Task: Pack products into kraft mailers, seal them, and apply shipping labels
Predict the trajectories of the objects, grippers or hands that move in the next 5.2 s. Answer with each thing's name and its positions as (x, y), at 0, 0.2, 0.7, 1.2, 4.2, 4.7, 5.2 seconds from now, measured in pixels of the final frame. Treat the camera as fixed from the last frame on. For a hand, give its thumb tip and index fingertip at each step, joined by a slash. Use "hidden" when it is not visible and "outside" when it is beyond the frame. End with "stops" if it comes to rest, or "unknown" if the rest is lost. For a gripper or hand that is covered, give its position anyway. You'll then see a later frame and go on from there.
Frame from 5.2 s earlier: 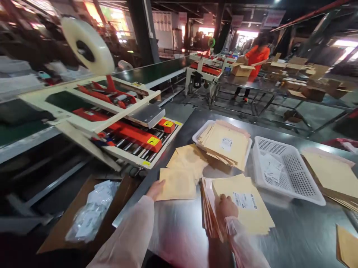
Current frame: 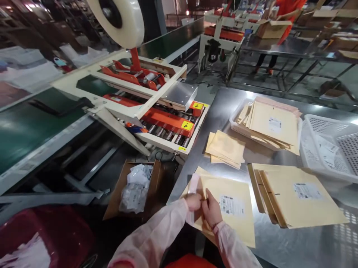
large labeled kraft mailer: (302, 197) (302, 197) (302, 197) (302, 197) (238, 213) (238, 216) (235, 212)
pale adhesive backing strip: hidden hidden (189, 202) (173, 170) hidden hidden hidden
pale pink backing strips: hidden hidden hidden hidden hidden (205, 200) (162, 189)
left hand: (206, 203)/(204, 203) (198, 183)/(199, 179) (195, 174)/(198, 174) (166, 161)/(171, 161) (207, 188)/(209, 187) (197, 174)/(198, 176) (192, 180)/(192, 182)
right hand: (204, 200)/(203, 188) (204, 199)/(205, 189) (208, 202)/(208, 190) (216, 203)/(219, 191) (214, 198)/(216, 185) (220, 196)/(220, 186) (217, 205)/(220, 193)

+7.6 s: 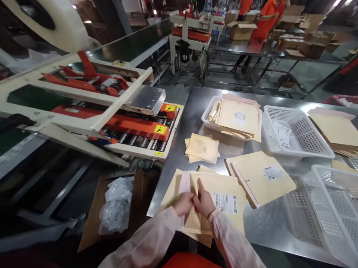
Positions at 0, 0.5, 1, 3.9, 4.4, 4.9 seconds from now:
large labeled kraft mailer: (218, 203) (211, 205) (212, 201) hidden hidden hidden
large labeled kraft mailer: (265, 177) (265, 177) (265, 177) (228, 204) stops
small kraft packet: (202, 147) (202, 147) (202, 147) (189, 196) (183, 198) (182, 194)
pale pink backing strips: hidden hidden hidden (172, 217) (156, 238) (150, 237)
left hand: (195, 200)/(194, 204) (186, 171)/(187, 173) unknown
right hand: (197, 196)/(199, 179) (198, 192)/(200, 181) (197, 199)/(200, 186) (207, 198)/(208, 184) stops

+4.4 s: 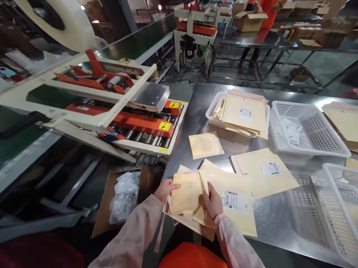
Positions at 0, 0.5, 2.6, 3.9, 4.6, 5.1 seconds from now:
large labeled kraft mailer: (229, 199) (231, 201) (234, 181) stops
small kraft packet: (187, 193) (185, 189) (188, 189) (194, 185) (196, 185) (214, 180)
pale pink backing strips: (161, 229) (155, 227) (156, 234) (165, 230) (149, 218) (139, 211)
left hand: (183, 186)/(181, 185) (172, 189)/(172, 184) (177, 182)/(178, 182) (181, 190)/(182, 180) (185, 196)/(185, 190) (151, 181)/(149, 184)

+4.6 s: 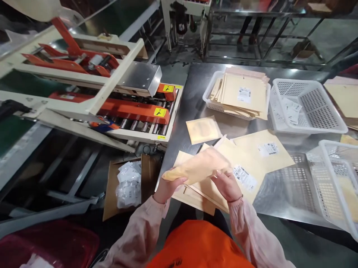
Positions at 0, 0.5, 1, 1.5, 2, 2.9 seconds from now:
small kraft packet: (197, 167) (214, 162) (209, 166) (204, 171) (198, 176) (198, 182)
pale pink backing strips: (153, 199) (144, 194) (153, 178) (164, 160) (148, 160) (160, 168)
left hand: (187, 178)/(186, 172) (152, 167)/(151, 170) (132, 169)/(134, 173) (205, 179)/(204, 181) (190, 171)/(190, 174) (194, 190)/(194, 192)
right hand: (217, 169)/(213, 167) (237, 161)/(232, 161) unknown

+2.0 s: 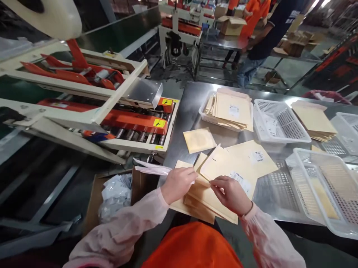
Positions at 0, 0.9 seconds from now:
pale pink backing strips: (153, 168) (166, 175)
left hand: (193, 176)/(194, 180) (199, 193)/(198, 197)

